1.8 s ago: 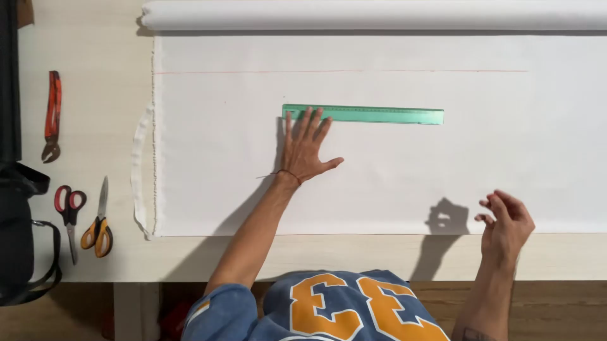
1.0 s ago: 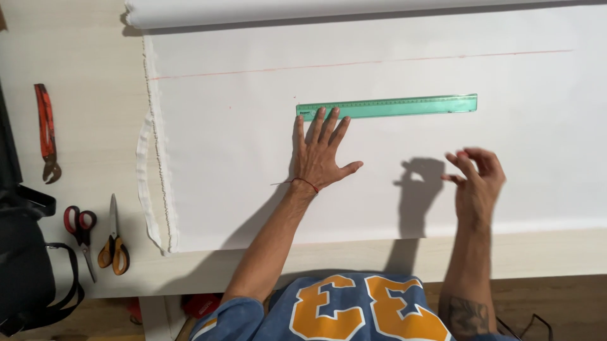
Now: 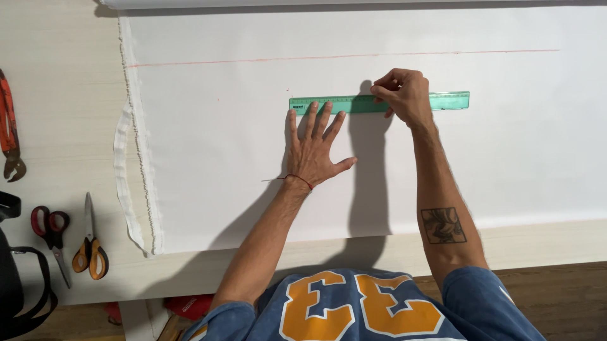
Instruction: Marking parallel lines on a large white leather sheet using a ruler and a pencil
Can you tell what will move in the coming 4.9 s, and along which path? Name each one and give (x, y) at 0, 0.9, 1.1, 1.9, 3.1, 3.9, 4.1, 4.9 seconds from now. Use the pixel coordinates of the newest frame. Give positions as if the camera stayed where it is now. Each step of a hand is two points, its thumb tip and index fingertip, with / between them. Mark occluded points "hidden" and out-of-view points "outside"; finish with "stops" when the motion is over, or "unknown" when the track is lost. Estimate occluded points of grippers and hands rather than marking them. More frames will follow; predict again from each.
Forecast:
small red pencil stub: (373, 89) (368, 88) (366, 87) (365, 83) (441, 88) (434, 87) stops
right hand: (372, 91)/(375, 88) (366, 90)/(369, 92) (366, 91)/(369, 92) (366, 86)/(367, 89) (440, 89)/(445, 91) (437, 90)/(437, 91) (437, 90)/(438, 92) (433, 86)/(437, 87)

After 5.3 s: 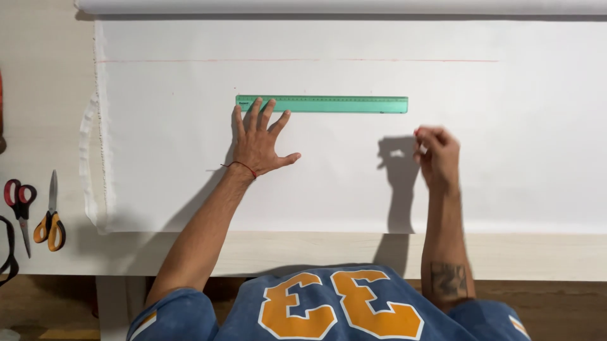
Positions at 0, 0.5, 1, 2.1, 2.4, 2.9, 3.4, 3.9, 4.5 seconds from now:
green translucent ruler: (322, 104) (323, 105) (336, 136) (447, 122) (454, 104) (453, 99) stops
small red pencil stub: (417, 132) (362, 235) (384, 259) (516, 205) (512, 205) (477, 189) (458, 166) (459, 96) (438, 84)
left hand: (299, 156)/(289, 112) (301, 154)/(289, 112) (308, 166)/(305, 144) (415, 162)/(409, 128) (421, 147)/(414, 109) (423, 147)/(410, 104) (423, 147)/(410, 103) stops
right hand: (417, 130)/(422, 132) (362, 238)/(362, 231) (385, 261)/(387, 254) (519, 209)/(516, 198) (514, 207)/(512, 198) (478, 193)/(477, 183) (461, 169)/(460, 162) (460, 95)/(462, 92) (440, 85)/(436, 84)

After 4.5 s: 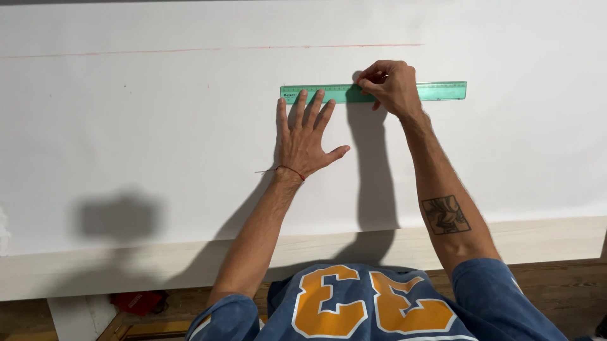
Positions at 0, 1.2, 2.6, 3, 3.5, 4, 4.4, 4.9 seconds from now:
small red pencil stub: (359, 81) (359, 79) (359, 74) (378, 59) (420, 71) (427, 75) stops
left hand: (349, 147)/(333, 98) (352, 147)/(339, 100) (354, 148)/(340, 103) (354, 146)/(340, 99) (361, 150)/(347, 98) stops
right hand: (361, 81)/(358, 81) (359, 80)/(360, 82) (366, 77)/(360, 78) (373, 59)/(377, 57) (420, 69)/(425, 70) (427, 75)/(428, 75) (431, 81)/(429, 80) (428, 79)/(426, 81)

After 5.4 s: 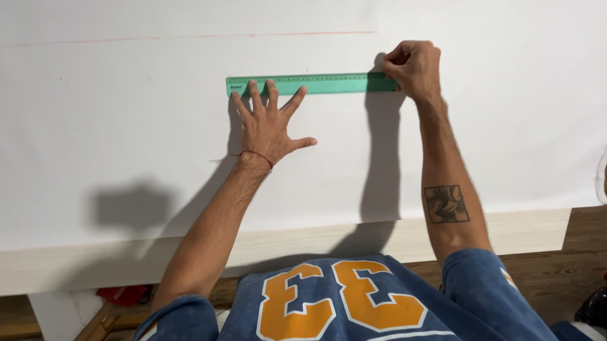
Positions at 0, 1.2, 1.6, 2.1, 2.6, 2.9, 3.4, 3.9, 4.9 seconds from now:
green translucent ruler: (316, 84) (329, 88) (383, 112) (427, 80) (415, 50) (414, 44) (415, 42) (417, 43) (417, 65)
small red pencil stub: (383, 62) (426, 90) (477, 93) (553, 61) (521, 19) outside outside (364, 30) (498, 111)
left hand: (317, 145)/(304, 88) (317, 145)/(306, 101) (362, 175)/(357, 130) (387, 134)/(387, 88) (390, 109)/(374, 53) (391, 105)/(374, 50) (393, 107)/(373, 49) (394, 108)/(367, 63) (376, 107)/(368, 74)
right hand: (381, 59)/(384, 63) (425, 87)/(435, 83) (480, 92)/(490, 92) (556, 58)/(563, 60) (524, 16)/(535, 9) outside (416, 1)/outside (363, 32)/(358, 28) (500, 111)/(502, 108)

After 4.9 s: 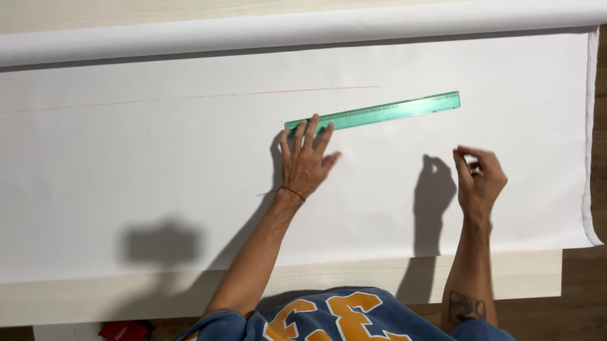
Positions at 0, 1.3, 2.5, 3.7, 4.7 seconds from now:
green translucent ruler: (373, 115) (275, 239) (69, 244) (46, 241) (40, 243)
small red pencil stub: (456, 152) (362, 224) (141, 246) hidden hidden
left hand: (341, 151)/(331, 123) (222, 260)/(198, 244) (26, 252)/outside (17, 274)/(3, 250) (15, 274)/(0, 251)
right hand: (458, 152)/(459, 149) (362, 228)/(362, 222) (145, 253)/(140, 249) (116, 255)/(110, 254) (103, 260)/(100, 256)

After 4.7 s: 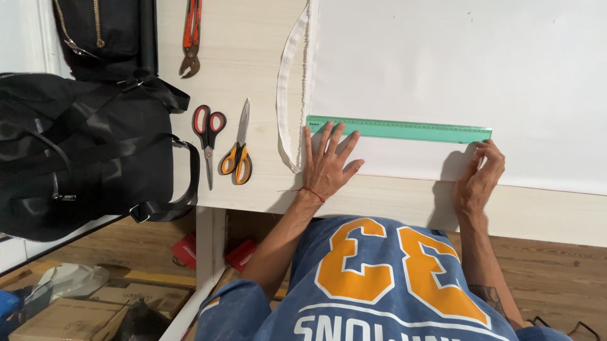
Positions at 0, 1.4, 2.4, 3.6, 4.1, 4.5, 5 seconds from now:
small red pencil stub: hidden (382, 113) (381, 111) (381, 110) (379, 110) (454, 76) (520, 105)
right hand: (481, 157)/(477, 153) (381, 116)/(384, 111) (382, 113)/(381, 114) (380, 115)/(381, 112) (378, 114)/(380, 112) (454, 75)/(455, 73) (518, 107)/(526, 101)

